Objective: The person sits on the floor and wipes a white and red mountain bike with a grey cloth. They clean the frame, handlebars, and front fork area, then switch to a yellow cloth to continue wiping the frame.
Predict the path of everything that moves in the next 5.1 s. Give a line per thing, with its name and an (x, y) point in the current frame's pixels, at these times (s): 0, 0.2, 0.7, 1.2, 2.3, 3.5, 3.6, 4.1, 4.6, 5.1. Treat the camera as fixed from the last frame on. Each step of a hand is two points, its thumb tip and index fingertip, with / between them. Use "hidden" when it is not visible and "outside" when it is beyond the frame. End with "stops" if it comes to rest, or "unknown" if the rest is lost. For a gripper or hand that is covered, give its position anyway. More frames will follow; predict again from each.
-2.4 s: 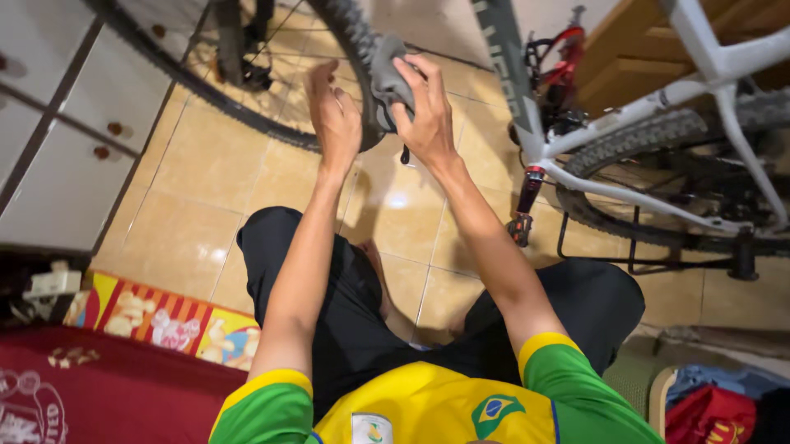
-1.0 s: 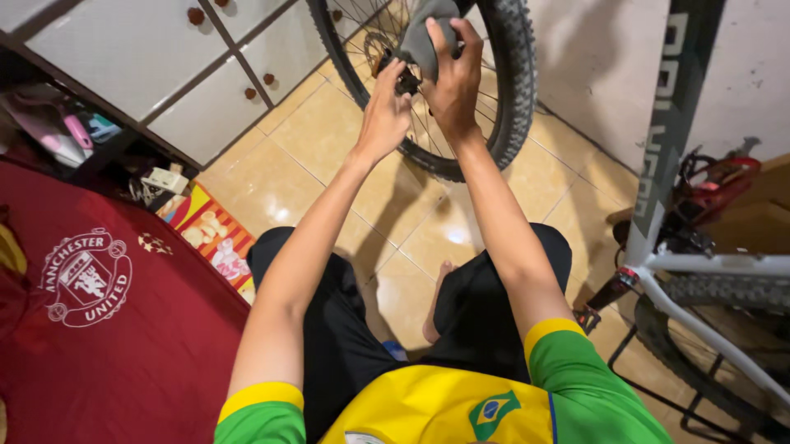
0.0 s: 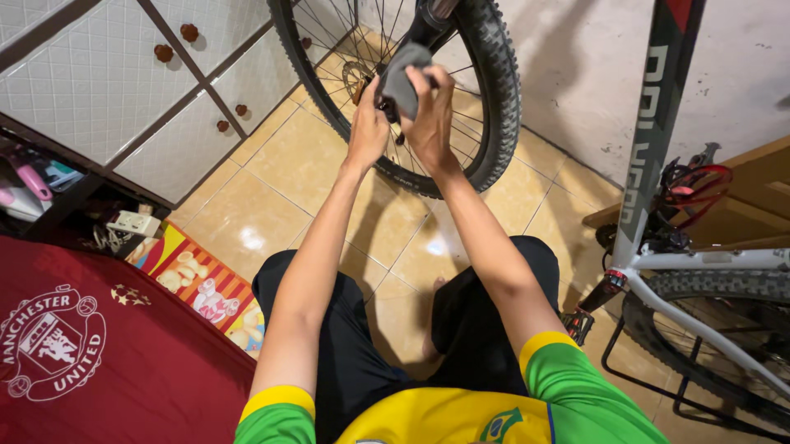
grey and yellow cloth: (404, 76) (404, 81) (407, 80) (405, 86) (433, 98) (448, 97) (448, 96) (453, 94) (453, 97) (430, 80)
left hand: (375, 110)/(376, 74) (373, 113)/(379, 79) (378, 115)/(382, 84) (391, 117)/(381, 78) (397, 88)/(388, 72) (406, 89)/(392, 74) (406, 89)/(392, 74) (410, 91)/(394, 75) (410, 91)/(394, 76) (401, 104)/(394, 73)
right hand: (401, 104)/(413, 72) (405, 101)/(409, 70) (402, 100)/(415, 70) (404, 107)/(414, 76) (437, 97)/(449, 66) (454, 95)/(458, 66) (454, 92)/(459, 62) (456, 89)/(463, 58) (456, 97)/(469, 70) (424, 99)/(433, 67)

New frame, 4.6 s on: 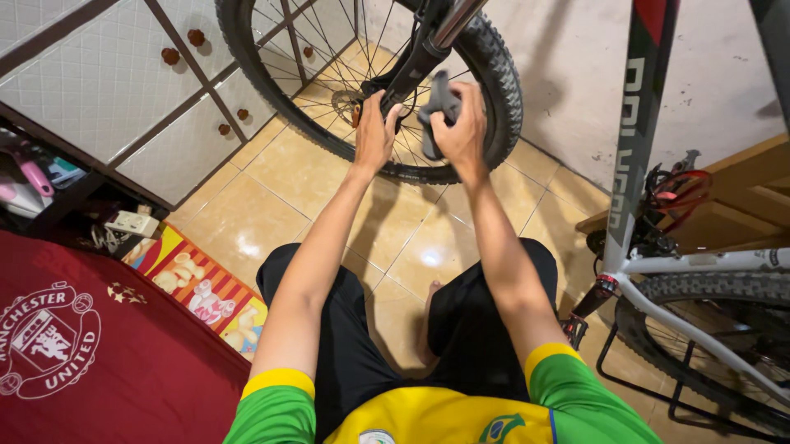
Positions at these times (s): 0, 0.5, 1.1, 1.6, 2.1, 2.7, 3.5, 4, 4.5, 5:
grey and yellow cloth: (438, 110) (416, 94) (402, 106) (405, 108) (418, 120) (410, 110) (403, 118) (403, 115) (362, 130) (407, 129)
bike front wheel with black fork: (372, 92) (375, 96) (394, 85) (420, 87) stops
left hand: (398, 106)/(383, 91) (390, 118)/(383, 89) (384, 118)/(390, 117) (414, 106)/(385, 107) (422, 138)/(396, 112) (407, 123)/(390, 100) (410, 145)/(386, 113) (408, 140)/(391, 122) (373, 141)/(347, 136) (415, 143)/(392, 121)
right hand: (440, 110)/(451, 85) (411, 112)/(418, 82) (409, 128)/(400, 94) (411, 154)/(405, 125) (434, 98)/(446, 98) (435, 103)/(443, 103) (428, 137)/(435, 136) (411, 133)/(416, 107) (454, 128)/(452, 124) (445, 131)/(445, 115)

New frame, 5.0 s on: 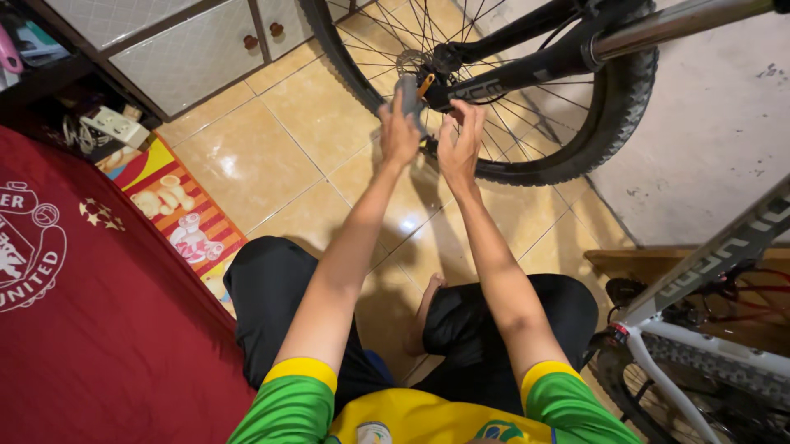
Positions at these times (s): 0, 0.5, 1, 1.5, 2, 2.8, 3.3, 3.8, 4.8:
grey and yellow cloth: (409, 100) (405, 110) (408, 111) (426, 79) (443, 111) (457, 101) (429, 125) (437, 132) (433, 109)
left hand: (411, 117)/(396, 86) (401, 126)/(396, 94) (407, 119)/(395, 96) (431, 108)/(419, 77) (427, 103)/(430, 107) (406, 88)/(416, 83) stops
right hand: (448, 118)/(453, 101) (447, 121)/(452, 104) (446, 122)/(451, 108) (448, 123)/(452, 109) (430, 130)/(465, 95) (454, 133)/(457, 100) (427, 155)/(425, 125) (429, 154)/(443, 130) (428, 142)/(432, 108)

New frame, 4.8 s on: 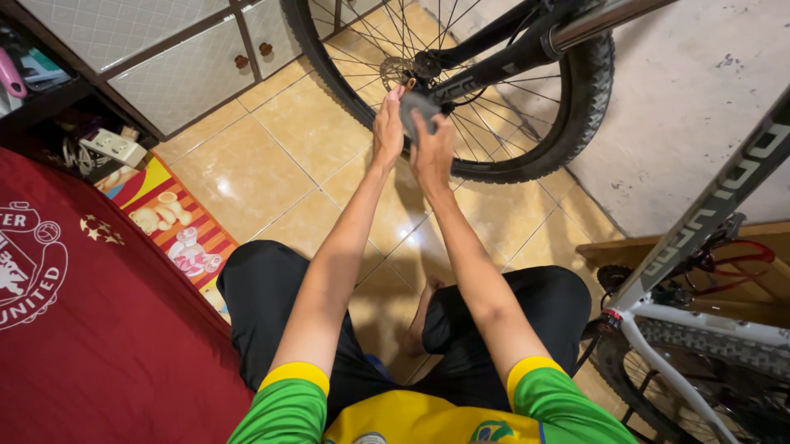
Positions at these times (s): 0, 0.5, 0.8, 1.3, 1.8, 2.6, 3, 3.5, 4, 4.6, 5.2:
grey and yellow cloth: (418, 112) (433, 100) (415, 113) (416, 115) (430, 110) (425, 145) (430, 157) (441, 166) (425, 161) (432, 174) (424, 143)
left hand: (390, 95)/(397, 85) (385, 97)/(395, 86) (386, 96)/(397, 87) (386, 98)/(397, 90) (392, 99)/(399, 91) (436, 130)/(426, 131) (434, 135)/(423, 133) (438, 173)/(432, 145) (405, 104)/(400, 88) (445, 154)/(455, 148) (416, 113)/(428, 108)
right hand: (418, 144)/(417, 111) (429, 135)/(434, 100) (420, 139)/(414, 106) (422, 134)/(413, 107) (431, 140)/(435, 105) (448, 138)/(450, 127) (463, 150)/(458, 142) (476, 138)/(454, 140) (454, 169)/(444, 165) (468, 146)/(455, 144) (446, 157)/(456, 141)

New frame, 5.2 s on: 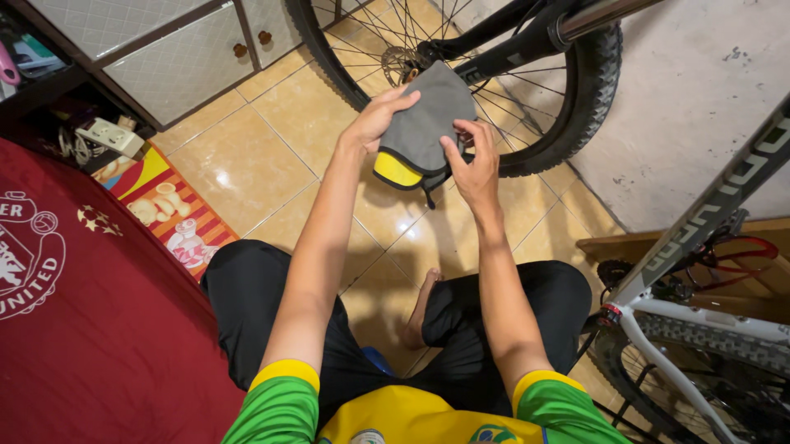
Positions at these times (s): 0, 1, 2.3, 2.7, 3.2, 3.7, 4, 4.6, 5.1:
grey and yellow cloth: (423, 126) (405, 123) (424, 145) (482, 85) (441, 121) (413, 113) (425, 94) (417, 63) (395, 61)
left hand: (416, 94)/(429, 88) (391, 93)/(410, 87) (417, 108)/(419, 91) (390, 93)/(392, 85) (388, 90)/(391, 84) (406, 92)/(400, 99) (431, 126)/(417, 86) (418, 104)/(417, 61) (407, 85)/(392, 66)
right hand: (445, 141)/(457, 125) (465, 147)/(456, 147) (443, 136)/(454, 121) (464, 108)/(469, 59) (462, 130)/(484, 110) (427, 129)/(422, 97) (436, 103)/(433, 87) (464, 85)/(479, 67) (461, 77)/(470, 68)

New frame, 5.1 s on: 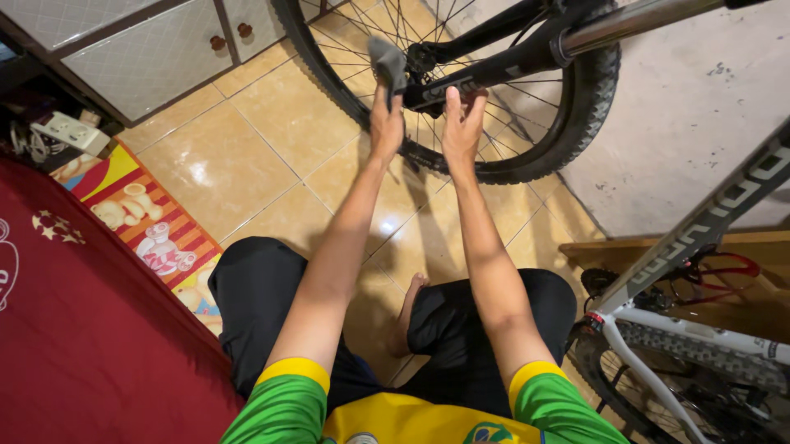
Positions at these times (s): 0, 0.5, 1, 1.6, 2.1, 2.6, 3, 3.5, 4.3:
grey and yellow cloth: (388, 69) (410, 78) (411, 83) (436, 82) (400, 96) (429, 87) (441, 79) (391, 93) (428, 140)
left hand: (398, 94)/(384, 74) (424, 113)/(418, 80) (432, 119)/(407, 88) (457, 120)/(451, 104) (414, 136)/(409, 105) (461, 130)/(439, 90) (459, 128)/(456, 96) (397, 122)/(394, 110) (408, 160)/(418, 135)
right hand: (453, 90)/(462, 82) (452, 92)/(461, 84) (450, 91)/(456, 86) (469, 110)/(461, 96) (467, 116)/(450, 108) (475, 122)/(458, 113) (463, 122)/(453, 114) (466, 124)/(454, 119) (450, 143)/(461, 116)

